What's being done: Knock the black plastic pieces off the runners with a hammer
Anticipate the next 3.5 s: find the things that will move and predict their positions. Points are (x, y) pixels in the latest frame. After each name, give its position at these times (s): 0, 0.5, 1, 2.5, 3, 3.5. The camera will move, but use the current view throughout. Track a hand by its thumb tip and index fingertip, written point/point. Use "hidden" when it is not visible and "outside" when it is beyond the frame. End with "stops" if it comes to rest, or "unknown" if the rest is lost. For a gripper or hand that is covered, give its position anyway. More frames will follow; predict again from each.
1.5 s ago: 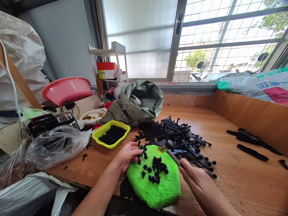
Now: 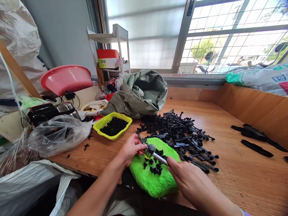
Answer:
small hammer with yellow and black head: (158, 157) (163, 152) (196, 162) (211, 164) (188, 156) (169, 148)
black plastic runner with round pieces: (143, 143) (144, 145) (124, 144) (137, 153) (139, 158) (139, 157)
left hand: (149, 146)/(141, 141) (148, 146)/(141, 141) (128, 143)/(125, 138) (139, 152)/(140, 146) (140, 153)/(143, 152) (139, 153)/(140, 160)
right hand: (171, 164)/(171, 171) (170, 164)/(170, 171) (209, 178)/(200, 176) (217, 175)/(211, 183) unknown

